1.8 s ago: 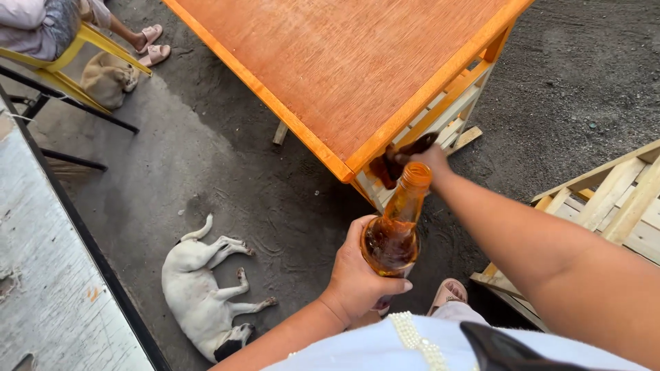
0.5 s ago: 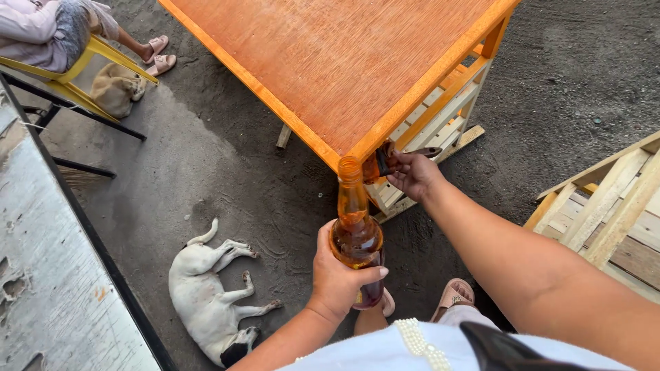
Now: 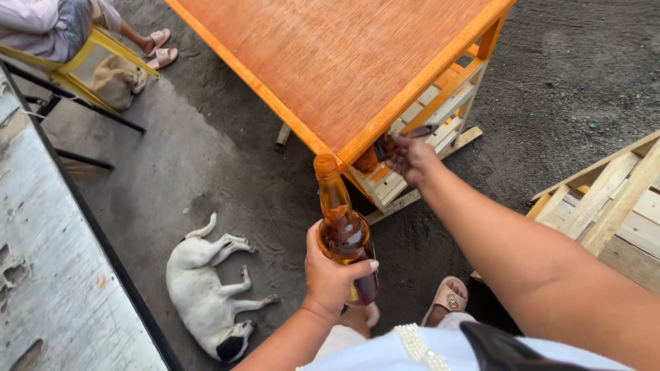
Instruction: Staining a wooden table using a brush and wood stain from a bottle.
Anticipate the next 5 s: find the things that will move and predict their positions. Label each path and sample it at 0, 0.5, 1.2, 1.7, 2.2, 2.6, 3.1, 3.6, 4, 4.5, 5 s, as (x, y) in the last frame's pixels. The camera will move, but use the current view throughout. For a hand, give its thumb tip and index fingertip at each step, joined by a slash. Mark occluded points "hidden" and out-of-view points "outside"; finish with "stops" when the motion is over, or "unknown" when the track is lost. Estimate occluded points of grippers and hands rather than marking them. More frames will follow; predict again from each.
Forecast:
glass bottle of wood stain: (344, 230) (300, 221) (277, 216) (274, 211) (272, 205) (274, 200) (284, 202) (294, 200) (307, 201) (301, 195) (288, 197)
cloth-wrapped paintbrush: (391, 145) (387, 156) (374, 159) (365, 186) (378, 196) (371, 179) (372, 185) (365, 184) (367, 182) (368, 183) (380, 203)
left hand: (373, 264)/(334, 219) (322, 261)/(295, 211) (294, 256)/(274, 202) (290, 252)/(272, 198) (287, 248)/(271, 194) (289, 243)/(274, 187) (295, 246)/(282, 190) (306, 245)/(293, 188) (317, 250)/(307, 189) (311, 244)/(300, 183) (300, 246)/(290, 187)
right hand: (390, 136)/(389, 141) (384, 150)/(397, 146) (370, 152)/(377, 151) (368, 179)/(370, 181) (379, 190)/(378, 187) (373, 175)/(373, 172) (374, 180)/(373, 179) (370, 181)/(365, 179) (364, 174)/(368, 175) (365, 176)/(372, 176) (388, 201)/(387, 202)

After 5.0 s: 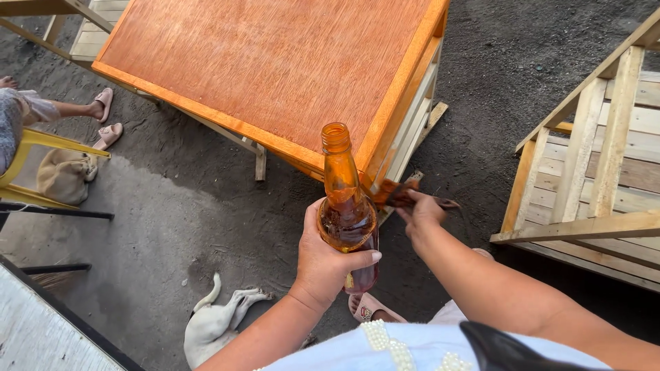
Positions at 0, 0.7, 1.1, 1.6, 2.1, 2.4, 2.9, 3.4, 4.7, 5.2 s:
glass bottle of wood stain: (346, 211) (352, 209) (355, 212) (362, 210) (367, 215) (364, 213) (362, 213) (361, 218) (363, 214) (363, 212)
cloth-wrapped paintbrush: (407, 197) (390, 171) (413, 158) (452, 85) (434, 66) (403, 126) (391, 178) (412, 144) (407, 171) (431, 90)
left hand: (379, 257)/(343, 202) (384, 253)/(346, 199) (386, 255)/(347, 202) (391, 252)/(352, 199) (394, 253)/(356, 202) (391, 253)/(355, 201) (386, 254)/(353, 200) (386, 261)/(352, 205) (387, 257)/(353, 200) (389, 253)/(354, 200)
right hand: (416, 192)/(414, 194) (394, 166)/(391, 164) (419, 155)/(414, 154) (455, 81)/(461, 76) (433, 66)/(436, 58) (402, 125)/(404, 119) (383, 178)/(384, 176) (412, 140)/(411, 138) (408, 161)/(403, 162) (433, 89)/(432, 86)

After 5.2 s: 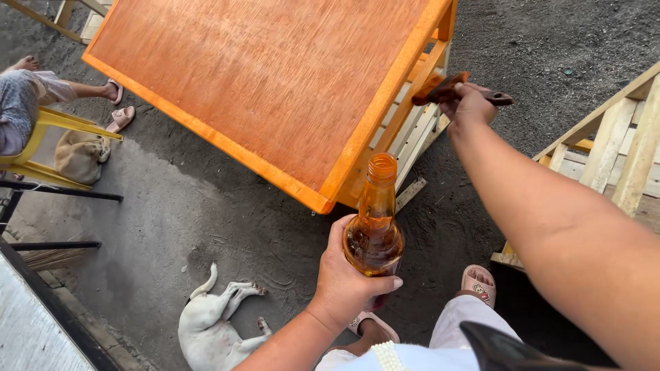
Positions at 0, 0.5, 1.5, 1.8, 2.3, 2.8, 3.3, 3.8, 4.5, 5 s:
glass bottle of wood stain: (374, 234) (382, 231) (386, 241) (381, 243) (378, 245) (364, 252) (343, 257) (326, 263) (324, 266) (324, 256)
cloth-wrapped paintbrush: (457, 93) (407, 153) (468, 58) (471, 62) (428, 128) (416, 187) (454, 135) (461, 110) (443, 112) (446, 117)
left hand: (400, 283)/(365, 220) (408, 279)/(373, 216) (408, 293)/(376, 225) (401, 293)/(370, 226) (400, 296)/(370, 228) (388, 304)/(358, 236) (368, 312)/(333, 242) (353, 321)/(312, 247) (355, 324)/(311, 247) (354, 315)/(306, 240)
right hand: (459, 91)/(458, 88) (415, 147)/(407, 149) (474, 52)/(474, 50) (472, 59)/(470, 55) (433, 126)/(429, 122) (407, 184)/(402, 181) (475, 139)/(461, 121) (504, 93)/(467, 98) (444, 93)/(441, 80) (439, 100)/(431, 70)

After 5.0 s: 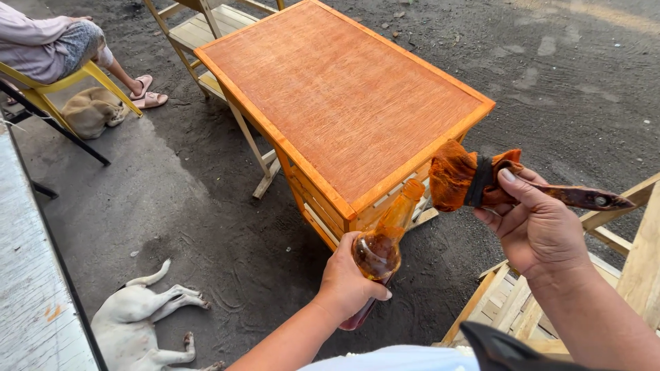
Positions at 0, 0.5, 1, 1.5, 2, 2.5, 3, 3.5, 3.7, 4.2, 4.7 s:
glass bottle of wood stain: (379, 251) (381, 250) (380, 250) (381, 249) (381, 250) (377, 249) (359, 233) (349, 229) (348, 226) (344, 226) (349, 229)
cloth-wrapped paintbrush: (505, 185) (504, 174) (497, 174) (496, 173) (496, 173) (499, 166) (486, 162) (466, 177) (468, 182) (466, 209) (470, 211)
left hand: (391, 297)/(365, 239) (396, 296)/(370, 236) (396, 297)/(371, 238) (397, 295)/(372, 236) (395, 296)/(370, 236) (390, 295)/(368, 236) (367, 273)/(342, 214) (348, 265)/(332, 209) (342, 254)/(334, 205) (330, 264)/(336, 215) (335, 269)/(339, 217)
right hand: (508, 175)/(504, 164) (504, 166)/(502, 150) (496, 166)/(492, 150) (497, 164)/(493, 149) (497, 163)/(494, 150) (499, 158)/(496, 144) (475, 161)/(479, 143) (456, 174)/(458, 160) (459, 179)/(458, 166) (457, 204)/(458, 196) (465, 203)/(465, 197)

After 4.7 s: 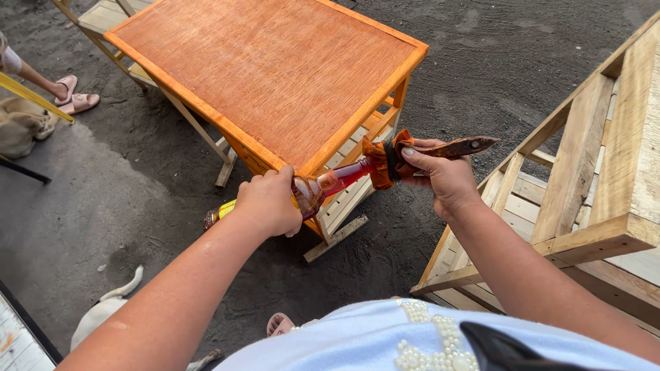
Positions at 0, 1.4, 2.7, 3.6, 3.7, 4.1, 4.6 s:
glass bottle of wood stain: (297, 195) (332, 210) (302, 218) (299, 236) (300, 236) (297, 223) (294, 229)
cloth-wrapped paintbrush: (412, 157) (437, 124) (421, 169) (401, 176) (398, 170) (382, 163) (383, 179)
left hand: (288, 236)/(287, 184) (349, 255)/(321, 198) (299, 251)/(288, 198) (297, 278)/(282, 218) (304, 278)/(286, 220) (305, 263)/(286, 212) (297, 268)/(284, 214)
right hand: (406, 150)/(406, 145) (448, 110)/(441, 109) (412, 166)/(415, 158) (398, 169)/(395, 163) (399, 161)/(394, 154) (392, 153)/(384, 156) (396, 172)/(390, 179)

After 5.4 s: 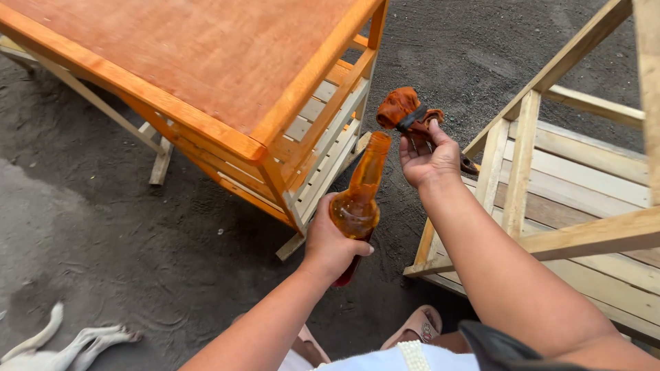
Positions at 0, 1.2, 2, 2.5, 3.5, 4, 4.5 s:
glass bottle of wood stain: (356, 208) (353, 192) (352, 193) (350, 193) (354, 198) (354, 202) (345, 208)
cloth-wrapped paintbrush: (421, 123) (396, 36) (402, 40) (399, 76) (383, 45) stops
left hand: (374, 251)/(345, 197) (366, 218)/(344, 184) (364, 219)/(343, 185) (363, 218)/(343, 185) (365, 226)/(345, 190) (366, 230)/(347, 193) (359, 236)/(336, 200)
right hand: (436, 120)/(427, 124) (407, 36)/(406, 36) (389, 70)/(391, 65) (392, 69)/(391, 65) (380, 37)/(375, 48) unknown

